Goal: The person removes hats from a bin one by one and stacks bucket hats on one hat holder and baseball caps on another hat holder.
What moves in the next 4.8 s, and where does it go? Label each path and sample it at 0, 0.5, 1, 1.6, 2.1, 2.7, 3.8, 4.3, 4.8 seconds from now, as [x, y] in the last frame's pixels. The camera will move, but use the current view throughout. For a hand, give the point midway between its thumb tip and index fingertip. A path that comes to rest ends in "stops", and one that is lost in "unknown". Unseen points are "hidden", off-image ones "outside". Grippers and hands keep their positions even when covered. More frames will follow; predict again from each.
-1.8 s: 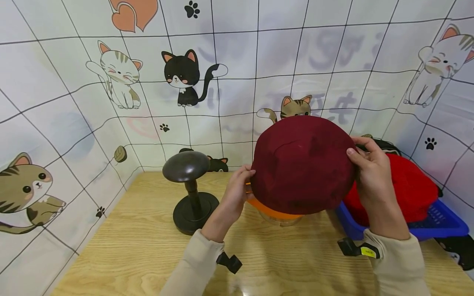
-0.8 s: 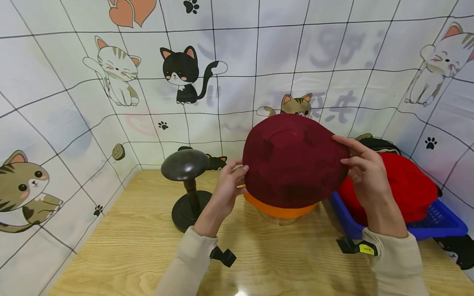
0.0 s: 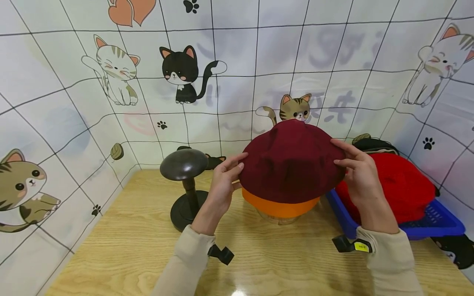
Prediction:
maroon bucket hat: [291, 163] [291, 161] [289, 163] [287, 166] [285, 167] [285, 169] [286, 169] [286, 171] [286, 174]
left hand: [248, 159] [251, 158] [252, 160] [251, 162] [251, 163] [251, 165] [253, 165] stops
right hand: [337, 146] [338, 149] [334, 152] [329, 157] [326, 159] [326, 162] [325, 166] [324, 169] unknown

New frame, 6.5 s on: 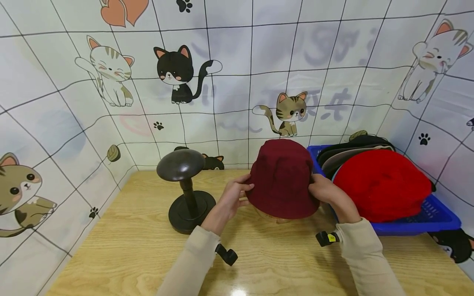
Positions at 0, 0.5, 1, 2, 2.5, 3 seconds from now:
left hand: [255, 178] [256, 179] [253, 177] [252, 177] [251, 178] [239, 163]

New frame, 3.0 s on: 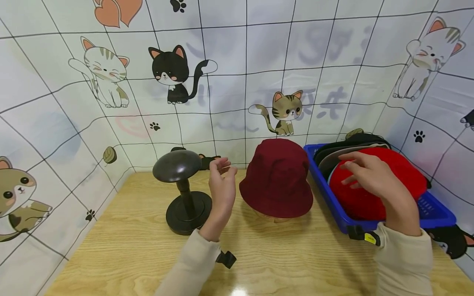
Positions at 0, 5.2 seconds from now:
left hand: [235, 163] [343, 201]
right hand: [345, 160] [417, 180]

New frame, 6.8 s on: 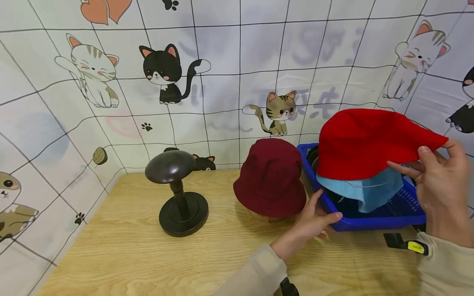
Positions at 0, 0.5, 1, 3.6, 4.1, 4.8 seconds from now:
red bucket hat: [373, 145] [383, 159] [366, 169] hidden [343, 209] [335, 213]
left hand: [335, 200] [336, 200] [338, 202] [317, 219] [304, 219] [293, 208]
right hand: [427, 138] [446, 144] [397, 163] unknown

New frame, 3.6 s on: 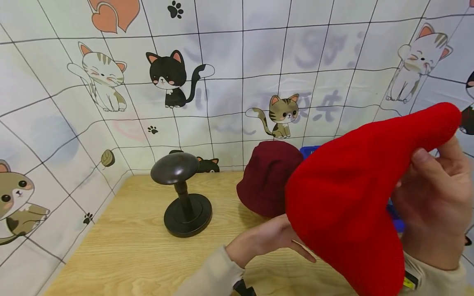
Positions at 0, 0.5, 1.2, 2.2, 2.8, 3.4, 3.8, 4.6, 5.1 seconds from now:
red bucket hat: hidden [344, 209] [336, 213] [333, 208] [305, 179] [297, 165] [291, 165] [288, 165] [287, 165]
left hand: [319, 220] [305, 220] [294, 209] [294, 200] [269, 174] [262, 162] [257, 162] [254, 162] [253, 160]

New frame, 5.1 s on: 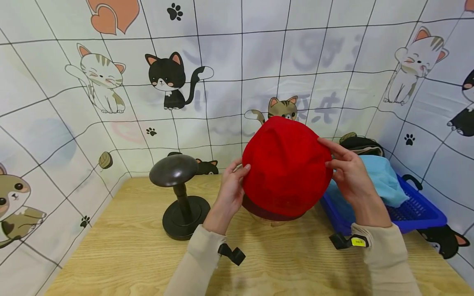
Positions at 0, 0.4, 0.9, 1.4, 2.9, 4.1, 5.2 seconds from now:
left hand: [252, 162] [249, 161] [248, 161] [247, 161] [246, 161] [242, 162] [242, 163]
right hand: [324, 148] [323, 148] [325, 148] [325, 148] [324, 153] [318, 157] [316, 159]

